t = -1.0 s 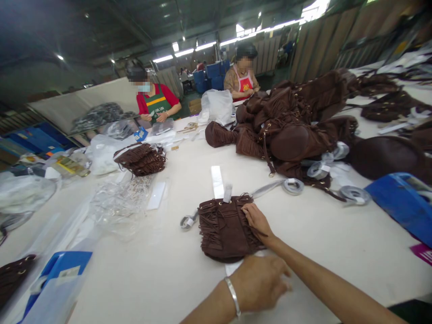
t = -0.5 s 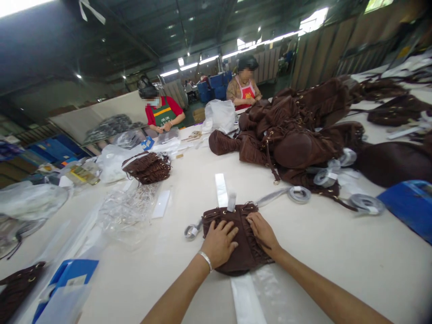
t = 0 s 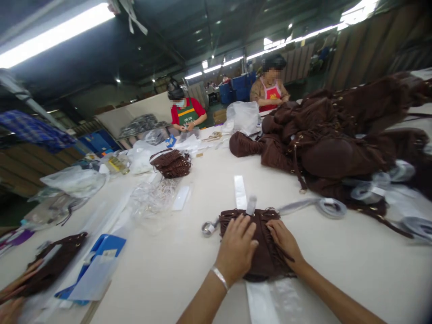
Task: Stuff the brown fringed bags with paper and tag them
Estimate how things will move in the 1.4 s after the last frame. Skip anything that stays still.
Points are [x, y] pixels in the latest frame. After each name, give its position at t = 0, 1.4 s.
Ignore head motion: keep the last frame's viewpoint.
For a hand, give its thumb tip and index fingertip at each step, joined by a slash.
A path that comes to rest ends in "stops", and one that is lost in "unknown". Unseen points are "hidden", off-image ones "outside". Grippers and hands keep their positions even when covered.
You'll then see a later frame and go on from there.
left hand: [249, 244]/[249, 227] [223, 262]/[219, 242]
right hand: [270, 229]/[266, 228] [253, 251]/[248, 235]

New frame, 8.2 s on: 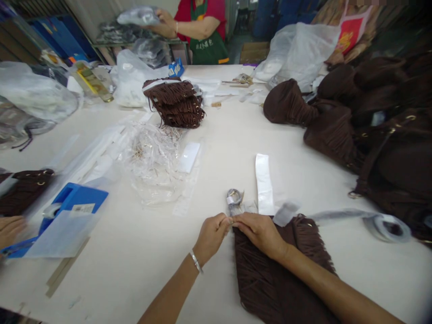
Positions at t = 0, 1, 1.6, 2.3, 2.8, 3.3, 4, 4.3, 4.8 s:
brown fringed bag: [287, 270] [281, 257] [284, 248] [282, 244] [281, 242] [278, 241] [275, 239] [274, 238] [271, 236]
coiled plastic-wrapped strap: [234, 198] [233, 198] [224, 195] [222, 195] stops
left hand: [230, 218]/[228, 233] [233, 207]/[227, 209] [229, 204]/[227, 206] [229, 201]/[223, 199] stops
right hand: [237, 225]/[232, 224] [244, 216]/[241, 219] [242, 214]/[240, 216] [241, 214]/[240, 217] [240, 213]/[238, 217] [236, 212]/[236, 216] stops

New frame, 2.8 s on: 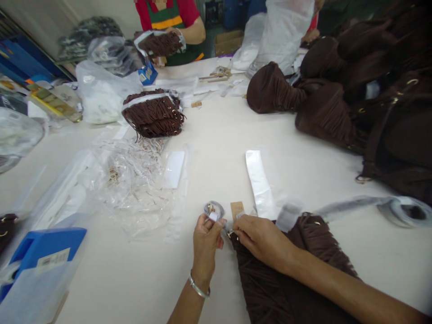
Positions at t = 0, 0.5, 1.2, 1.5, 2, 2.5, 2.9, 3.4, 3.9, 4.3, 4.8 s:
brown fringed bag: [296, 274] [292, 275] [291, 275] [290, 274] [287, 273] [284, 275] [285, 285] [285, 290] [285, 290] [285, 295] [283, 301]
paper hang tag with string: [237, 211] [236, 210] [235, 210] [235, 210] [235, 210] [233, 211] [233, 213] [231, 214] [231, 215] [235, 217] [236, 220]
coiled plastic-wrapped strap: [213, 212] [212, 212] [211, 213] [210, 213] [209, 213] [208, 214] [209, 218] [211, 244] stops
left hand: [223, 219]/[217, 215] [223, 219]/[217, 216] [221, 220]/[216, 217] [221, 219]/[216, 217] [220, 220]/[215, 218] [220, 219]/[214, 217] [223, 219]/[216, 219] [216, 251]/[220, 248] [228, 250]/[226, 240] [234, 259]/[227, 237] [233, 260]/[227, 241]
right hand: [239, 231]/[238, 236] [234, 231]/[235, 235] [234, 230]/[235, 234] [235, 231]/[235, 237] [234, 232]/[233, 237] [233, 232]/[232, 236] [233, 236]/[231, 236] [229, 236]/[231, 235] [232, 239]/[233, 239] [233, 243]/[237, 244] [235, 251]/[234, 251]

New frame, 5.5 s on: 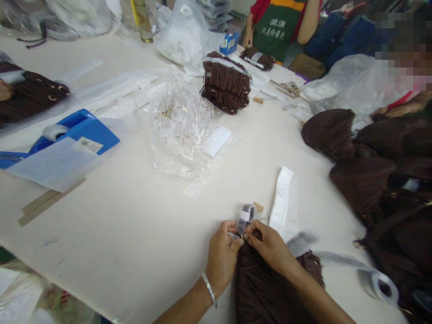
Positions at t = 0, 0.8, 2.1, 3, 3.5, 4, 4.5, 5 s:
brown fringed bag: [277, 288] [281, 292] outside [301, 318] [298, 318] [298, 318] [298, 318] outside
paper hang tag with string: [258, 210] [257, 210] [240, 213] [236, 215] [235, 214] [238, 218] [234, 214] [183, 211]
left hand: [240, 240]/[239, 227] [240, 235]/[241, 242] [233, 241]/[231, 240] [250, 263]/[254, 265] [239, 243]/[240, 225] [252, 240]/[244, 220] [244, 234]/[250, 212] [201, 222]/[196, 217]
right hand: [247, 235]/[249, 237] [249, 236]/[249, 238] [249, 245]/[244, 246] [252, 243]/[246, 245] [249, 232]/[246, 212] [258, 232]/[255, 231] [252, 236]/[249, 234] [248, 256]/[252, 234]

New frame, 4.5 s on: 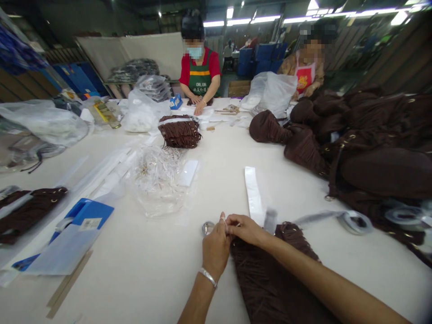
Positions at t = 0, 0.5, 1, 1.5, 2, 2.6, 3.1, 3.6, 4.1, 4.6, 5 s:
brown fringed bag: [277, 274] [284, 280] [288, 282] [289, 280] [280, 267] [281, 263] [280, 256] [280, 256] [284, 256] [291, 254] [308, 267]
paper hang tag with string: [227, 224] [182, 242] [201, 270] stops
coiled plastic-wrapped strap: [208, 229] [208, 229] [208, 229] [212, 243] [227, 223] [236, 218] [243, 222] [247, 218] [246, 225] hidden hidden
left hand: [226, 233]/[225, 214] [184, 237]/[183, 237] [231, 251]/[232, 234] [240, 255]/[242, 241] [239, 253]/[240, 238] [237, 250]/[244, 244] [238, 245]/[243, 245] [239, 242]/[244, 242] [240, 236]/[242, 236] [243, 235]/[251, 225] [281, 240]/[275, 229]
right hand: [227, 231]/[226, 231] [235, 249]/[234, 230] [239, 251]/[238, 242] [210, 242]/[207, 247] [230, 236]/[228, 232] [238, 227]/[235, 226] [253, 235]/[244, 230] [258, 235]/[250, 232] [255, 244]/[253, 241] [294, 194]/[299, 195] [360, 226]/[370, 226]

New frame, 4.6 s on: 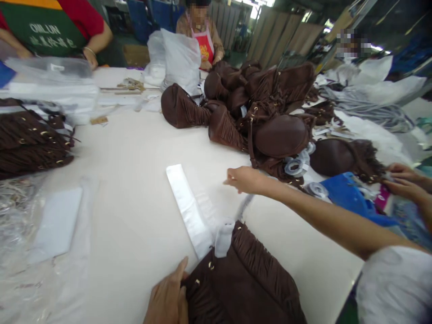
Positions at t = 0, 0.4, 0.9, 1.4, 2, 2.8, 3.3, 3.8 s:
brown fringed bag: [242, 283] [256, 284] [262, 293] [261, 299] [262, 302] [263, 291] [259, 286] [259, 313]
coiled plastic-wrapped strap: hidden [283, 188] [283, 184] [274, 160] [230, 252] hidden hidden hidden
left hand: [183, 289]/[190, 262] [228, 262]/[219, 245] [232, 266]/[233, 258] [242, 276]/[254, 247] [249, 280]/[235, 277] [242, 273]/[230, 272] [226, 265]/[214, 258] [229, 256]/[216, 246]
right hand: [227, 188]/[232, 186] [277, 192]/[281, 186] [279, 188]/[279, 182] [258, 165]/[257, 155] [238, 261]/[227, 263] unknown

